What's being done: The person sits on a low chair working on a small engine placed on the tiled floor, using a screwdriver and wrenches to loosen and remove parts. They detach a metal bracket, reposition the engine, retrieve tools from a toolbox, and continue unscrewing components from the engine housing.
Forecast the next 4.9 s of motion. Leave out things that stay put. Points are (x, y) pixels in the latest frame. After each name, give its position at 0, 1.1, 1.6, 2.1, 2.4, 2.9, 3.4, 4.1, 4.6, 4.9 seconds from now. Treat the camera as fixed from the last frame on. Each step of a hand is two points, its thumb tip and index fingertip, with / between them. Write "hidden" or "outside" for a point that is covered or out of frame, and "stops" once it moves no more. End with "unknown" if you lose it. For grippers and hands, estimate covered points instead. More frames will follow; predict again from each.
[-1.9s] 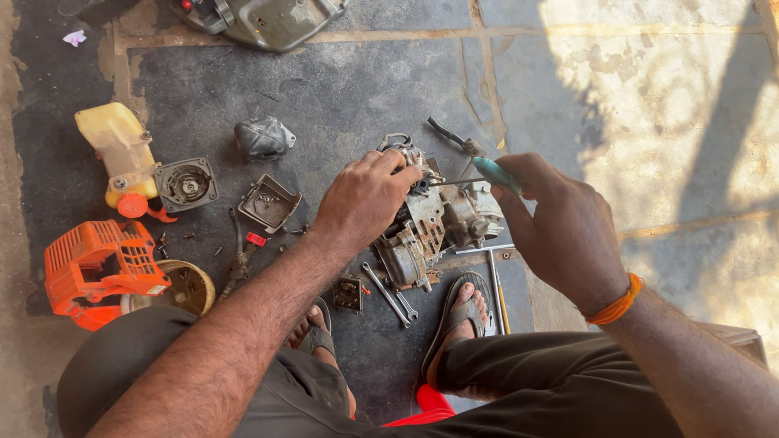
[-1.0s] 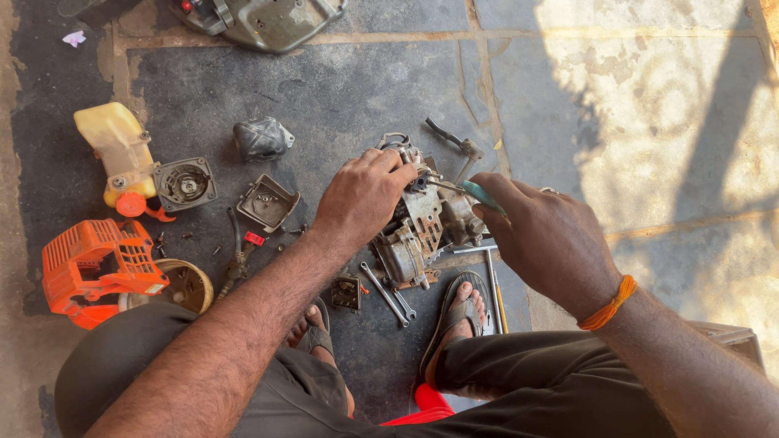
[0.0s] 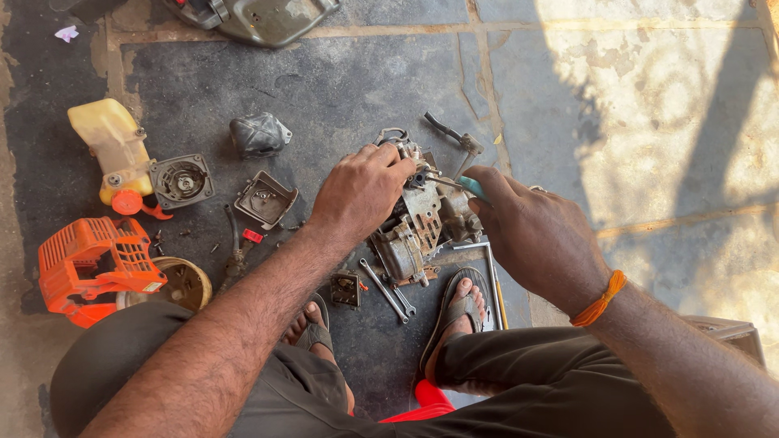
teal T-handle screwdriver: (470, 186) (459, 188) (459, 188) (458, 202) (463, 205) (469, 210) (476, 201) (490, 181) (484, 189) (487, 188)
left hand: (397, 174)/(408, 162) (438, 202)/(410, 151) (437, 219)/(414, 159) (419, 226)/(419, 170) (429, 226)/(418, 168) (419, 222)/(417, 162) (430, 220)/(419, 162) (438, 224)/(419, 163) (433, 215)/(410, 152) (400, 180)/(409, 163)
right hand: (472, 208)/(472, 180) (452, 203)/(470, 189) (447, 178)/(474, 185) (455, 203)/(465, 184) (446, 214)/(459, 187) (502, 186)/(497, 198) (471, 187)/(462, 200) (473, 204)/(474, 197) (483, 223)/(531, 172) (463, 201)/(514, 204)

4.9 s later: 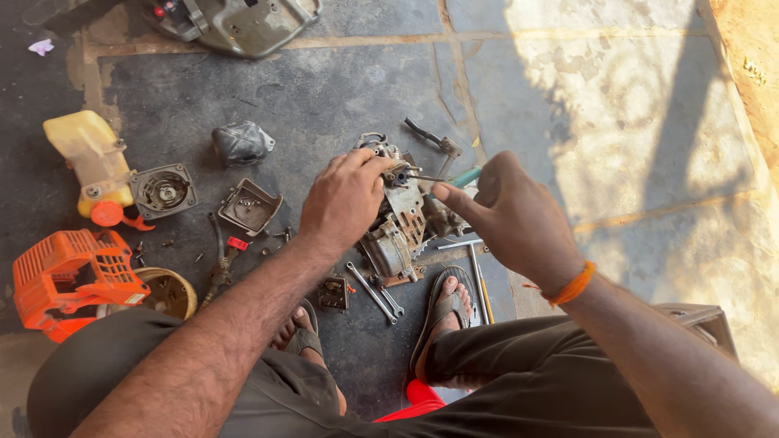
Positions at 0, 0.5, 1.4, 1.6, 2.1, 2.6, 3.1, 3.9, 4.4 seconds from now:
teal T-handle screwdriver: (463, 180) (438, 184) (456, 173) (441, 184) (457, 177) (448, 191) (463, 181) (446, 183) (452, 167)
left hand: (382, 179)/(390, 163) (390, 182)/(387, 172) (392, 183)/(390, 166) (391, 182)/(390, 166) (387, 178)/(392, 165) (398, 185)/(394, 161) (427, 184)/(419, 163) (406, 200)/(395, 159) (403, 193)/(396, 158)
right hand: (441, 192)/(489, 196) (473, 192)/(447, 178) (453, 194)/(460, 154) (461, 190)/(440, 175) (457, 190)/(489, 168) (448, 186)/(480, 201) (440, 193)/(472, 197) (435, 205)/(444, 176) (450, 192)/(454, 146)

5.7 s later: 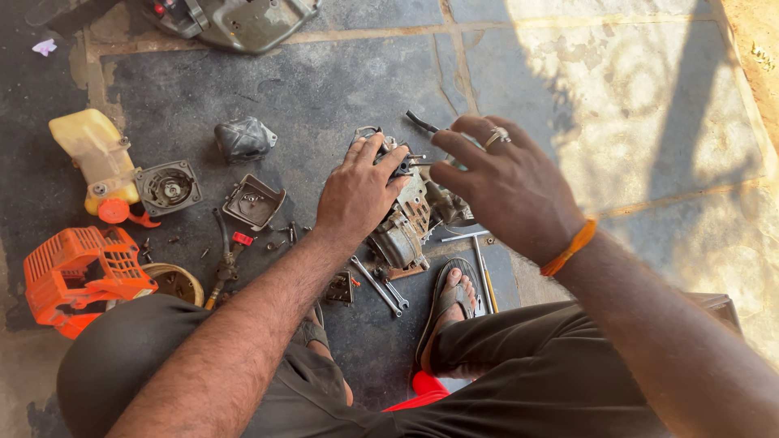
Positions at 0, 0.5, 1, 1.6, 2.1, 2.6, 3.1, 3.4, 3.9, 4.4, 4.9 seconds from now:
teal T-handle screwdriver: (426, 164) (464, 163) (457, 179) (464, 172) (431, 163) (468, 176) (464, 177) (458, 182) (500, 184) (425, 295) (376, 317)
left hand: (408, 183)/(401, 149) (408, 183)/(401, 147) (404, 181)/(397, 148) (406, 183)/(399, 147) (405, 183)/(398, 148) (405, 184)/(398, 148) (402, 187)/(398, 147) (403, 185)/(399, 149) (398, 187)/(398, 147) (391, 166)/(397, 156) (414, 176)/(402, 145)
right hand: (475, 177)/(438, 169) (466, 188)/(472, 168) (469, 155)/(501, 167) (467, 174)/(475, 124) (449, 188)/(437, 190) (466, 184)/(464, 178) (472, 183)/(462, 173) (460, 195)/(452, 176) (485, 196)/(490, 181) (429, 306)/(428, 291) (393, 307)/(385, 298)

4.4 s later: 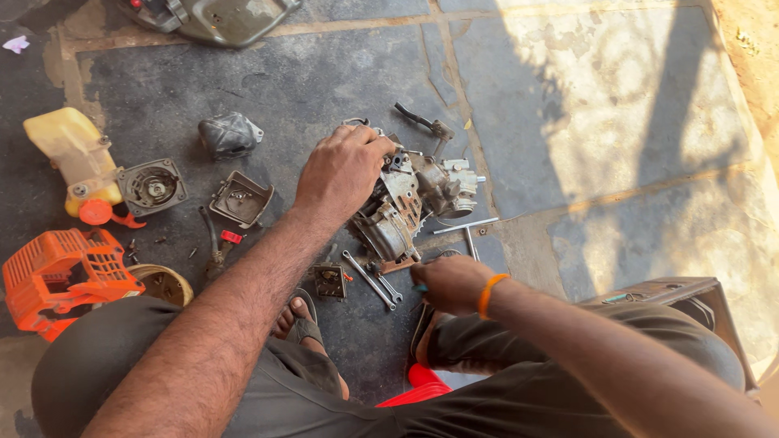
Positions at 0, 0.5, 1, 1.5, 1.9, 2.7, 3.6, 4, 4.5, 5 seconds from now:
teal T-handle screwdriver: (420, 288) (371, 313) (369, 307) (394, 280) stops
slotted metal bracket with black spacer: (402, 191) (408, 190) (421, 192) (389, 131) (336, 95) (287, 132) (319, 152) (326, 146) (340, 148) (347, 161)
long metal bolt: hidden hidden hidden hidden hidden hidden hidden (416, 112) (467, 118) (445, 134)
left hand: (382, 159)/(387, 149) (405, 168)/(391, 137) (419, 174)/(410, 150) (368, 106)/(354, 95) (295, 70)/(284, 70) (284, 88)/(306, 94) (322, 104)/(346, 122) (333, 98)/(357, 117) (355, 95)/(394, 117) (362, 107)/(404, 126)
right hand: (423, 299)/(422, 284) (388, 302)/(380, 293) (370, 301)/(374, 282) (353, 331)/(357, 298) (472, 229)/(464, 193) (458, 178)/(454, 158) (385, 142)/(386, 142) (414, 78)/(408, 86) (470, 138)/(458, 115) (446, 145)/(444, 137)

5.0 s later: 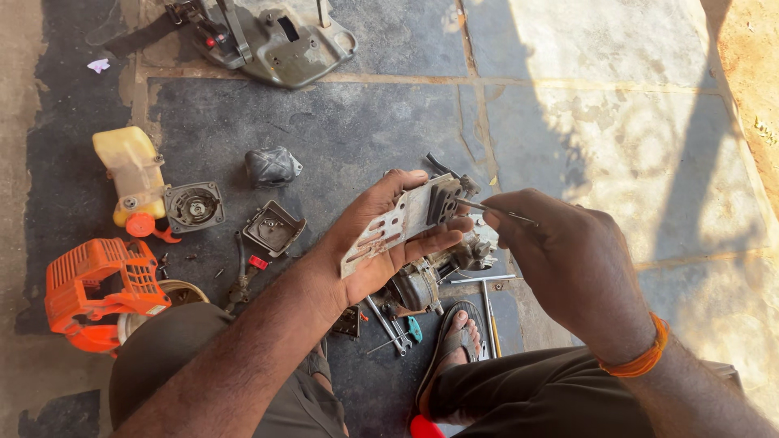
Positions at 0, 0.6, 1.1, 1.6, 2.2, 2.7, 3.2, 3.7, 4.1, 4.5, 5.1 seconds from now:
slotted metal bracket with black spacer: (396, 223) (429, 234) (407, 241) (421, 253) (423, 281) (407, 298) (385, 275) (268, 287) (280, 286) (268, 324) (271, 315)
long metal bolt: (492, 211) (487, 212) (490, 234) (464, 198) (453, 219) (429, 236) hidden hidden hidden hidden hidden
left hand: (415, 175)/(450, 195) (443, 183)/(468, 204) (430, 184)/(463, 207) (451, 207)/(482, 235) (447, 232)/(458, 229) (445, 259)/(453, 258) (401, 219)/(398, 238) (307, 234)/(290, 242) (285, 269)/(271, 285) (281, 261)/(240, 284) (398, 228)/(361, 202)
right hand: (493, 221)/(490, 212) (485, 225)/(497, 222) (515, 270)/(483, 222) (489, 253)/(494, 198) (469, 275)/(468, 231) (451, 304)/(448, 254) (435, 295)/(428, 248) (488, 269)/(486, 215) (505, 283)/(497, 229) (502, 278)/(497, 229) (498, 286)/(493, 237)

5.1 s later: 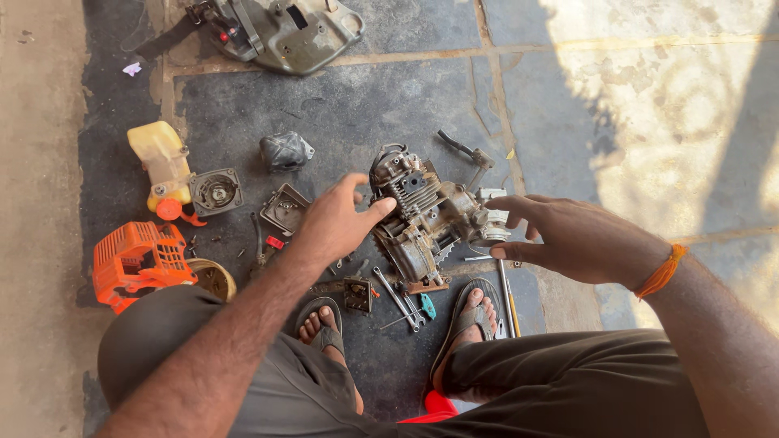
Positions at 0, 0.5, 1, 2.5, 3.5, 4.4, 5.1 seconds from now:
left hand: (394, 199)/(362, 178) (426, 227)/(376, 224) (438, 235)/(378, 220) (436, 224)/(384, 209) (439, 211)/(392, 177) (415, 207)/(380, 197) (409, 190)/(370, 167)
right hand: (492, 253)/(492, 204) (508, 250)/(511, 213) (473, 244)/(490, 187) (474, 216)/(482, 179) (464, 227)/(452, 200) (472, 231)/(474, 233) (404, 301)/(426, 286)

